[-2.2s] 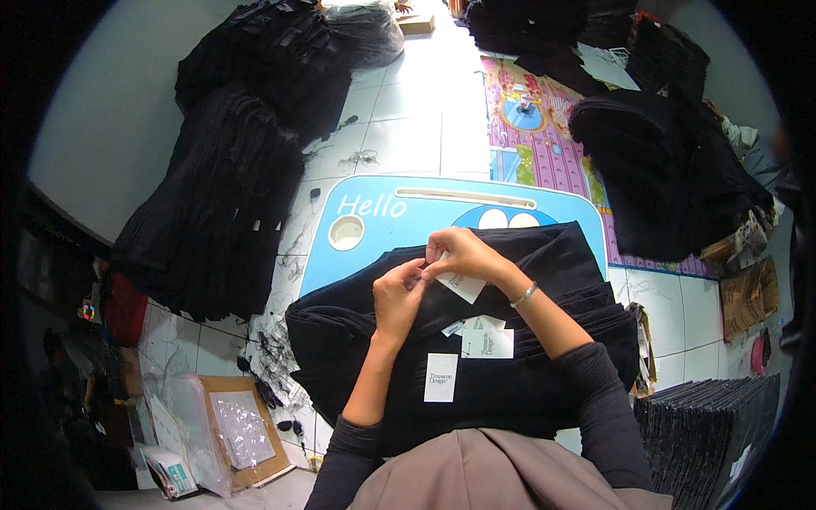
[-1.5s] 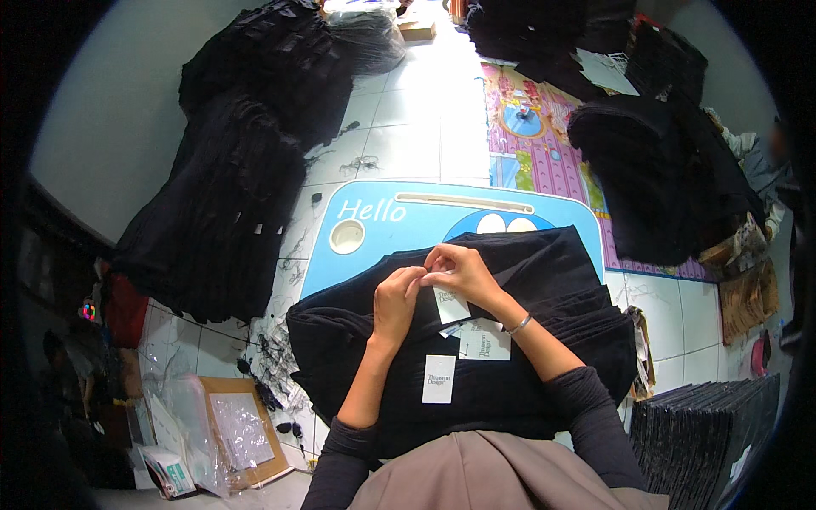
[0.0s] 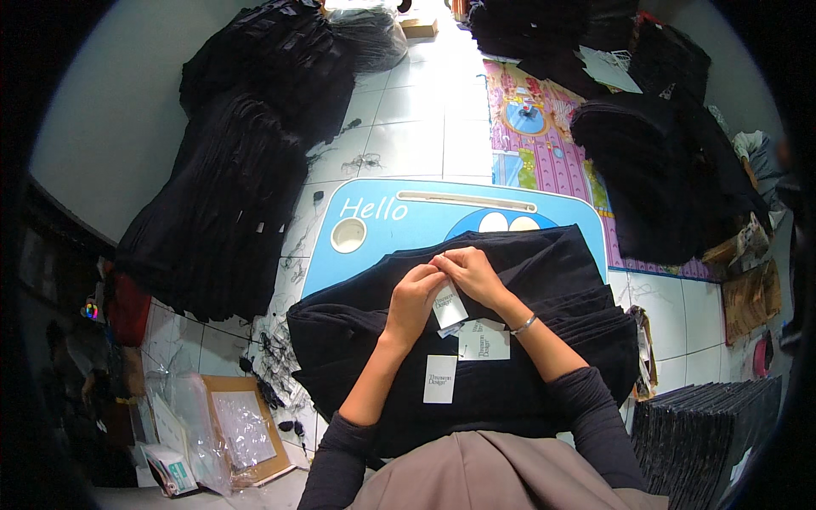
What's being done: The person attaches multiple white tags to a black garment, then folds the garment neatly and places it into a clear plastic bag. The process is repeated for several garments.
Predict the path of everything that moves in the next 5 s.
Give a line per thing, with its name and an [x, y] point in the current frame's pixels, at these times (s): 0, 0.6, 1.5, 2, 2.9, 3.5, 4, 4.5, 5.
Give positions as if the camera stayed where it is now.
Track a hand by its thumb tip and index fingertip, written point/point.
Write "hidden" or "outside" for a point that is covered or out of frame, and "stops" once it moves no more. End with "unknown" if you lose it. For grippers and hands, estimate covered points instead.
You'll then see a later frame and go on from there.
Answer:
white paper hang tag: [449, 306] [441, 298] [439, 302] [440, 295] [479, 328] stops
white paper hang tag: [440, 379] [440, 379] [440, 379] [440, 379] [442, 275] [442, 282] [443, 272] [414, 249] [434, 272]
white paper hang tag: hidden hidden hidden hidden hidden hidden [477, 266] [442, 392] [442, 392]
left hand: [446, 283]/[444, 274] [428, 266]/[434, 269] [432, 272]/[437, 272] [429, 255]/[410, 233] [448, 288]/[450, 267] [447, 282]/[443, 249] [413, 251]/[439, 258] [414, 257]/[411, 247] [432, 274]/[439, 273]
right hand: [434, 261]/[431, 265] [438, 263]/[440, 265] [437, 272]/[439, 271] [434, 294]/[442, 241] [456, 269]/[463, 256] [456, 262]/[449, 262] [486, 242]/[481, 226] [502, 318]/[512, 317] [437, 257]/[439, 260]

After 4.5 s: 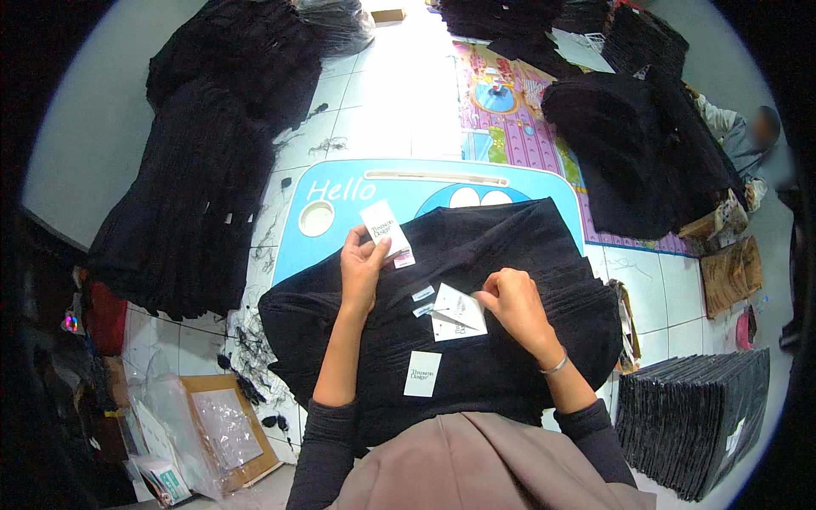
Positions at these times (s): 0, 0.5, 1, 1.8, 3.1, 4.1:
white paper hang tag: [384, 228] [406, 250] [402, 241] [402, 242] [461, 264] [451, 262]
left hand: [384, 236]/[381, 227] [404, 252]/[411, 251] [404, 246]/[398, 218] [407, 252]/[402, 216] [393, 258]/[393, 252] [393, 253]/[392, 245]
right hand: [478, 294]/[489, 293] [408, 235]/[410, 238] [411, 223]/[413, 223] [403, 231]/[420, 209] [425, 250]/[431, 252] [418, 251]/[420, 249]

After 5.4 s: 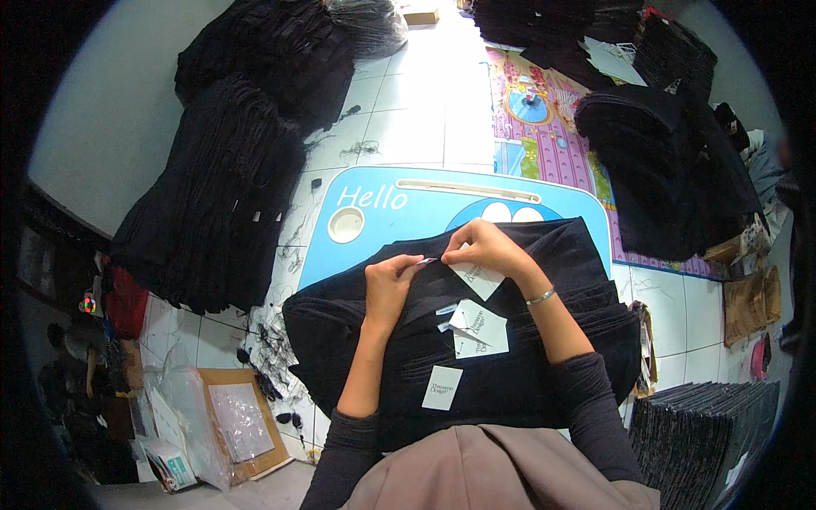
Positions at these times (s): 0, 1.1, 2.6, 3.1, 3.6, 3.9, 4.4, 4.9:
white paper hang tag: [479, 275] [453, 282] [448, 272] [445, 278] [445, 281] [446, 275] [473, 326] [489, 328]
white paper hang tag: [442, 388] [442, 388] [442, 388] [442, 388] [442, 388] [442, 388] [442, 388] [443, 271]
left hand: [421, 263]/[421, 256] [421, 269]/[418, 254] [425, 253]/[428, 252] [420, 248]/[427, 251] [425, 260]/[426, 257] [421, 247]/[422, 243] [439, 286]/[432, 289] [441, 265]/[455, 266]
right hand: [446, 262]/[451, 260] [420, 269]/[433, 249] [432, 235]/[437, 237] [429, 249]/[432, 249] [432, 261]/[432, 255] [431, 264]/[439, 228] [474, 353]/[479, 320] [456, 259]/[462, 251]

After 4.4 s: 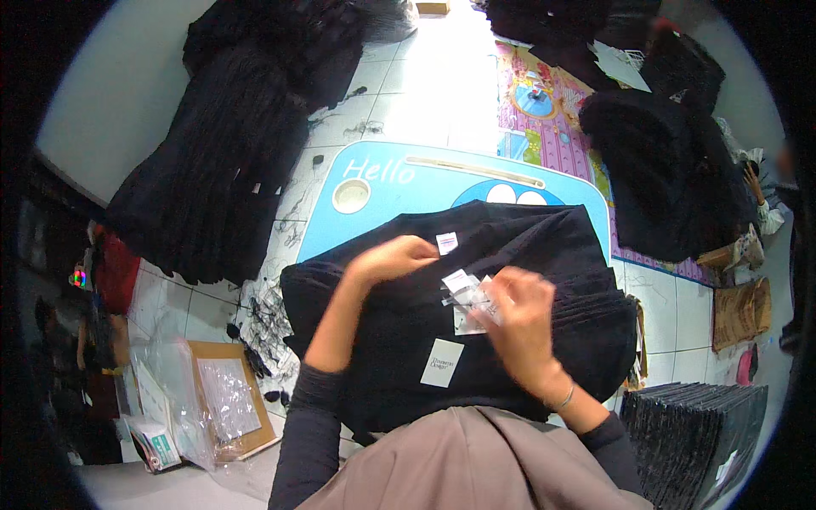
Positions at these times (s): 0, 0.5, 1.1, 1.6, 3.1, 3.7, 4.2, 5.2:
white paper hang tag: [442, 363] [450, 243] [400, 221] [400, 221] [421, 221] [423, 224] [424, 226] [499, 248]
left hand: [441, 263]/[433, 266] [447, 239]/[459, 242] [399, 221]/[399, 217] [401, 222]/[400, 217] [424, 222]/[431, 217] [432, 223]/[424, 199] [433, 228]/[426, 198] [436, 242]/[436, 234]
right hand: [475, 329]/[483, 295] [463, 232]/[470, 226] [657, 285]/[654, 285] [622, 306]/[622, 306] [437, 222]/[436, 220] [441, 203]/[441, 206] [435, 208]/[439, 208] [467, 226]/[470, 227]

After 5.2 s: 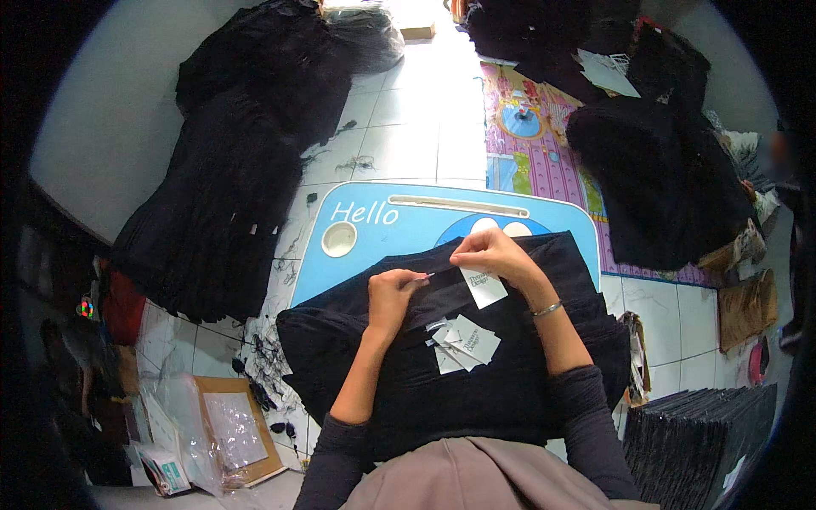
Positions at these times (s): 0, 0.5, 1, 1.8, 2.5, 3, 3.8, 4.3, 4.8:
white paper hang tag: [483, 283] [475, 298] [476, 297] [480, 296] [458, 290] [442, 298] [439, 305] [428, 295] [428, 296]
left hand: [424, 280]/[424, 271] [422, 282]/[423, 274] [424, 281]/[423, 274] [424, 280]/[425, 272] [417, 283]/[414, 270] [404, 270]/[412, 254] [444, 290]/[446, 280] [419, 257]/[426, 263] [421, 264]/[428, 268]
right hand: [452, 263]/[455, 263] [446, 279]/[448, 274] [447, 280]/[452, 275] [449, 276]/[453, 273] [424, 275]/[433, 264] [415, 273]/[414, 269] [431, 255]/[435, 257] [431, 243]/[431, 249] [426, 264]/[428, 262]

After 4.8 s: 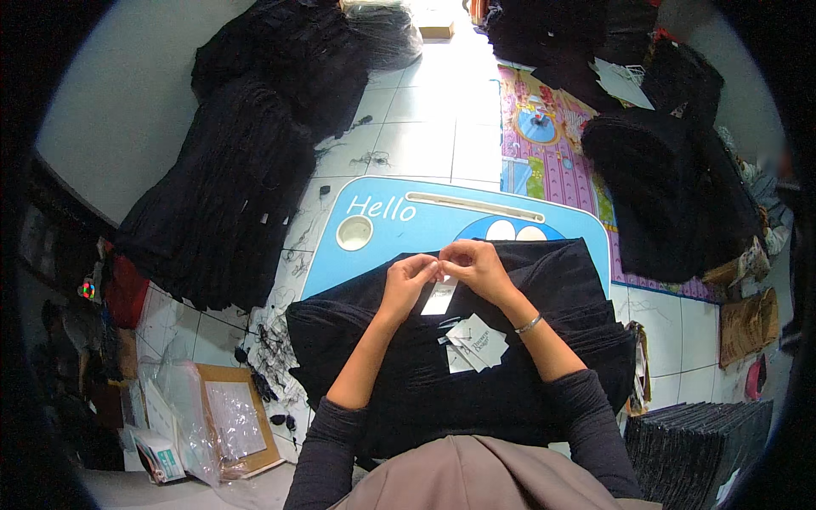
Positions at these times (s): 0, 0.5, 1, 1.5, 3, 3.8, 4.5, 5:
white paper hang tag: [441, 295] [463, 296] [456, 359] stops
white paper hang tag: hidden hidden hidden hidden [630, 248] [431, 243] [442, 252] [447, 267]
left hand: [436, 263]/[443, 266] [405, 246]/[402, 254] [464, 293]/[462, 284] [454, 296]/[463, 286] [428, 255]/[441, 265] [424, 256]/[429, 250] [431, 258]/[430, 255] [437, 266]/[434, 261]
right hand: [441, 262]/[443, 261] [465, 282]/[465, 250] [545, 333]/[546, 323] [642, 334]/[641, 336] [639, 254]/[640, 258] [453, 263]/[451, 259] [447, 261]/[456, 258] [466, 230]/[469, 231]

